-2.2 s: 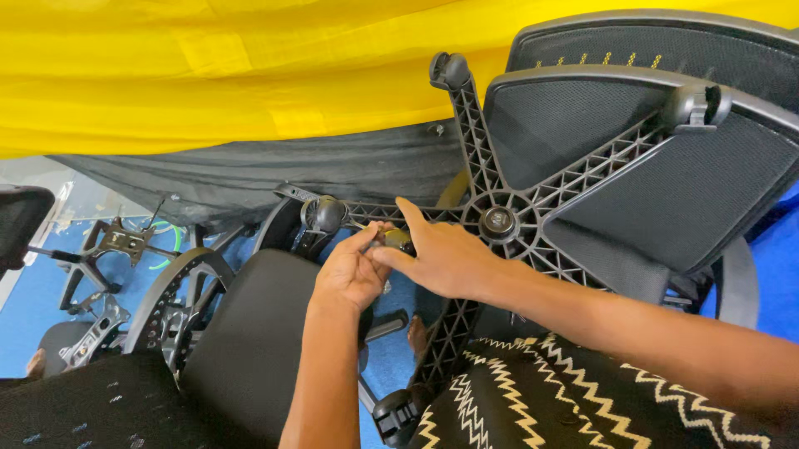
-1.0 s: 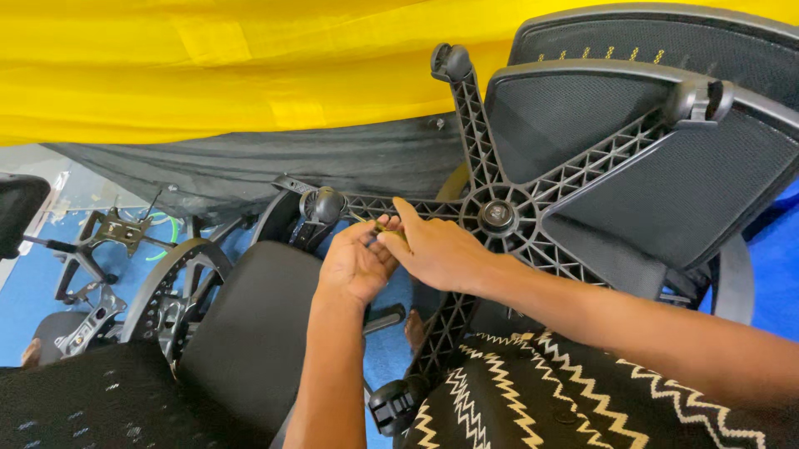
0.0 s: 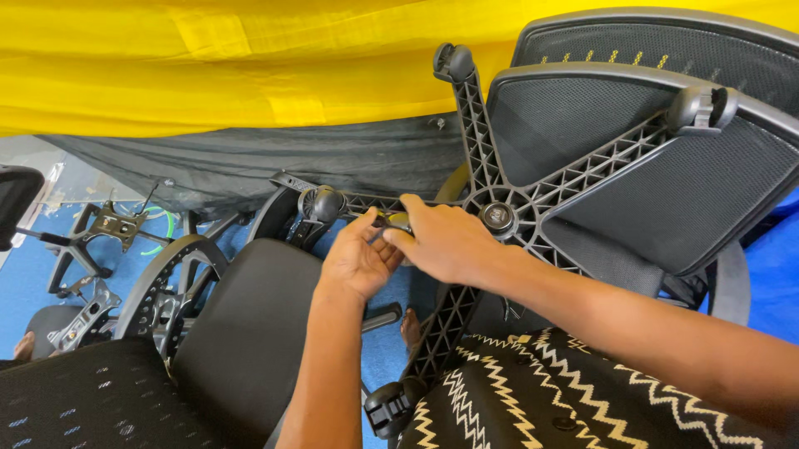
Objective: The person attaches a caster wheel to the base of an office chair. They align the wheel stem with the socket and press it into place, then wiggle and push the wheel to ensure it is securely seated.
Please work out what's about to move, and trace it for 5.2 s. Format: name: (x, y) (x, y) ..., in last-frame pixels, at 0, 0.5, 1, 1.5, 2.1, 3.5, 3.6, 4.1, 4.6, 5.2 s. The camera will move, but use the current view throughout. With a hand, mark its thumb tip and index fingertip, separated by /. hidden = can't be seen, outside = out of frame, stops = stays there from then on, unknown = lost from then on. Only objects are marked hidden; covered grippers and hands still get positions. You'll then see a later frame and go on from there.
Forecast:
right hand: (388, 235)/(407, 208) (385, 252)/(396, 212) (394, 224)/(417, 195) (399, 247)/(423, 190) (402, 243)/(399, 191) (393, 235)/(406, 203) (398, 223)/(411, 213) (399, 222)/(413, 239) (397, 224)/(421, 202) (398, 262)/(393, 187)

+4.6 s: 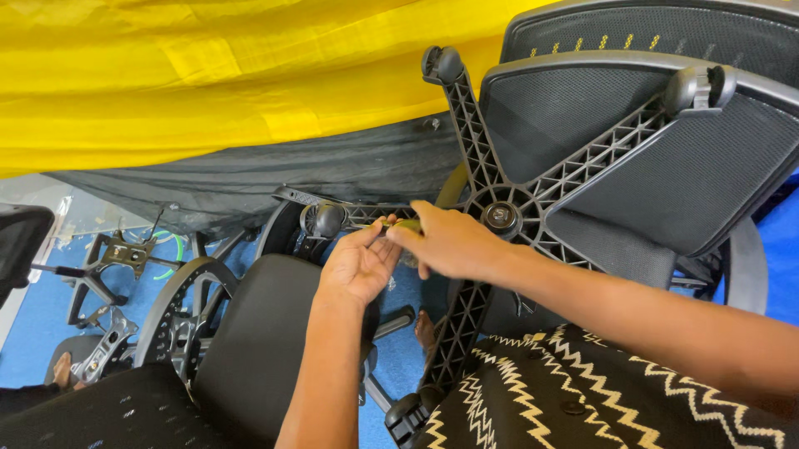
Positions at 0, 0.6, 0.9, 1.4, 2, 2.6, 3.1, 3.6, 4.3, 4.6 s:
black and yellow screwdriver: (401, 226) (391, 235) (394, 236) (392, 232) (395, 238) (391, 222) (393, 213) (465, 152) (513, 141) (504, 147)
left hand: (374, 225)/(382, 222) (374, 219)/(380, 225) (369, 231)/(380, 226) (370, 231)/(379, 228) (372, 223)/(376, 228) (373, 222)/(381, 225) (361, 218)/(366, 223) (464, 205)/(468, 182) (518, 192)/(523, 185) (515, 197)/(513, 188)
right hand: (392, 235)/(416, 210) (395, 273)/(386, 199) (387, 252)/(405, 236) (386, 244)/(397, 230) (383, 257)/(399, 204) (398, 210)/(399, 241) (387, 225)/(394, 203) (452, 143)/(489, 132) (501, 124)/(523, 108) (497, 143)/(516, 121)

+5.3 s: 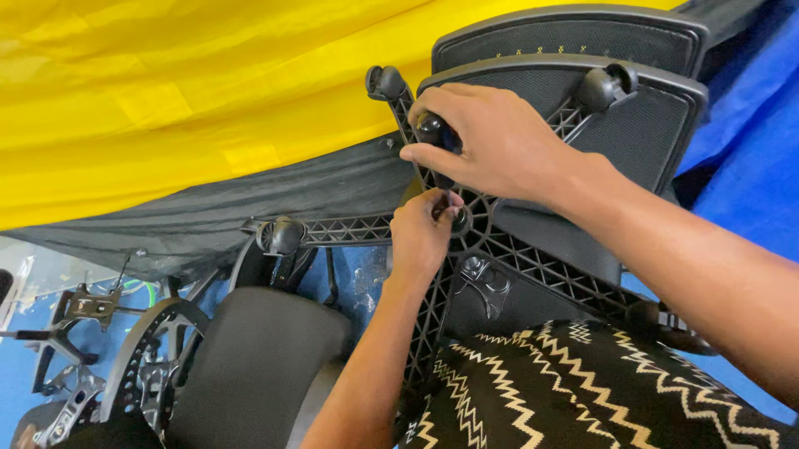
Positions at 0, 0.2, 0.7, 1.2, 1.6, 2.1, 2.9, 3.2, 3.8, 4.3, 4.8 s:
black and yellow screwdriver: (437, 156) (440, 165) (439, 166) (428, 166) (438, 155) (442, 151) (459, 137) (460, 133) stops
left hand: (450, 209)/(454, 202) (450, 207)/(455, 201) (454, 209)/(459, 201) (452, 192)/(458, 179) (455, 181)/(454, 173) (461, 166)/(443, 155) (471, 166)/(476, 139) (467, 158)/(461, 148) (473, 157)/(461, 146) (477, 159)/(472, 136) (462, 157)/(453, 129)
right hand: (409, 158)/(418, 119) (416, 150)/(424, 125) (424, 151)/(421, 136) (415, 151)/(399, 122) (415, 142)/(428, 97) (425, 143)/(436, 114) (466, 125)/(443, 103) (453, 119)/(470, 97) (466, 124)/(453, 103) (467, 119)/(455, 110) (472, 118)/(451, 89)

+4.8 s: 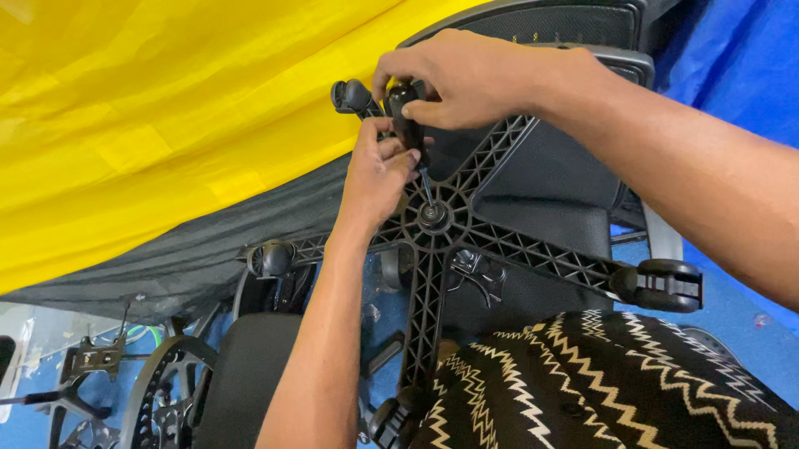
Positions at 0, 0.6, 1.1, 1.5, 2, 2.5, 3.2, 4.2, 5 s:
left hand: (416, 154)/(403, 128) (419, 147)/(406, 124) (420, 136)/(408, 120) (411, 155)/(409, 127) (434, 188)/(432, 161) (435, 188)/(440, 184) (439, 190)/(435, 187) stops
right hand: (408, 116)/(385, 91) (395, 105)/(382, 95) (376, 109)/(376, 81) (392, 120)/(375, 103) (393, 113)/(375, 93) (394, 118)/(394, 90) (403, 102)/(380, 81) (379, 119)/(351, 103) (379, 122)/(383, 91)

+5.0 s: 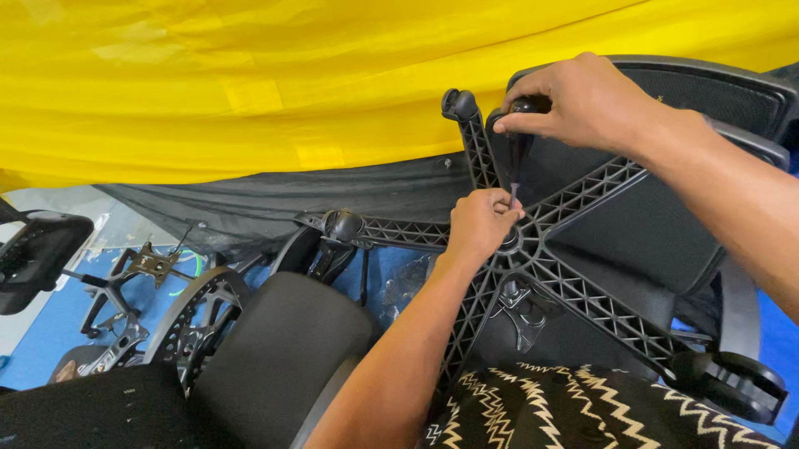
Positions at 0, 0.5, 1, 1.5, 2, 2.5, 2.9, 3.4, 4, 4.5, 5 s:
right hand: (505, 129)/(516, 104) (512, 128)/(528, 94) (516, 136)/(518, 119) (518, 142)/(500, 126) (533, 126)/(511, 102) (518, 129)/(512, 96) (506, 119)/(524, 94) (499, 126)/(516, 98) (509, 122)/(529, 90) (510, 119)/(527, 90) (512, 115)/(524, 96)

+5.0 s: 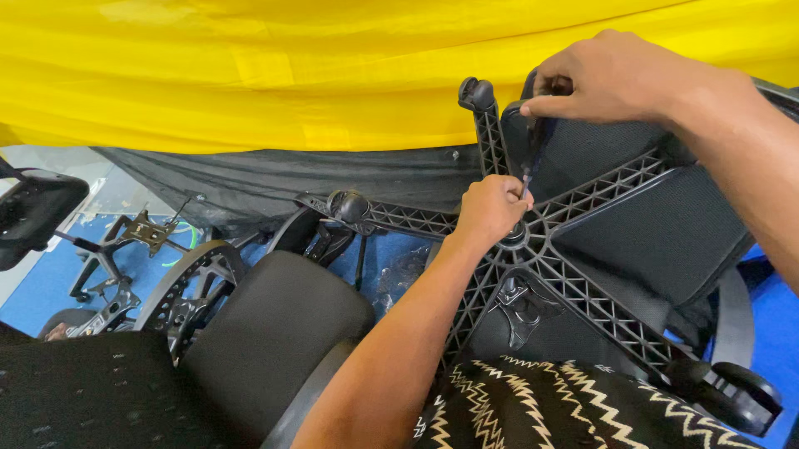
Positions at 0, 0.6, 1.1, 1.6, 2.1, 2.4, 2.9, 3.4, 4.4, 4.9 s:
black and yellow screwdriver: (537, 140) (524, 143) (527, 147) (517, 147) (522, 148) (514, 146) (530, 149) (528, 147) (529, 144) (518, 149)
right hand: (533, 111)/(545, 94) (516, 115)/(520, 98) (523, 120)/(527, 99) (514, 124)/(540, 103) (524, 122)/(545, 99) (518, 132)/(496, 101) (523, 136)/(505, 125) (524, 131)/(531, 103) (514, 123)/(530, 106) (503, 125)/(511, 105)

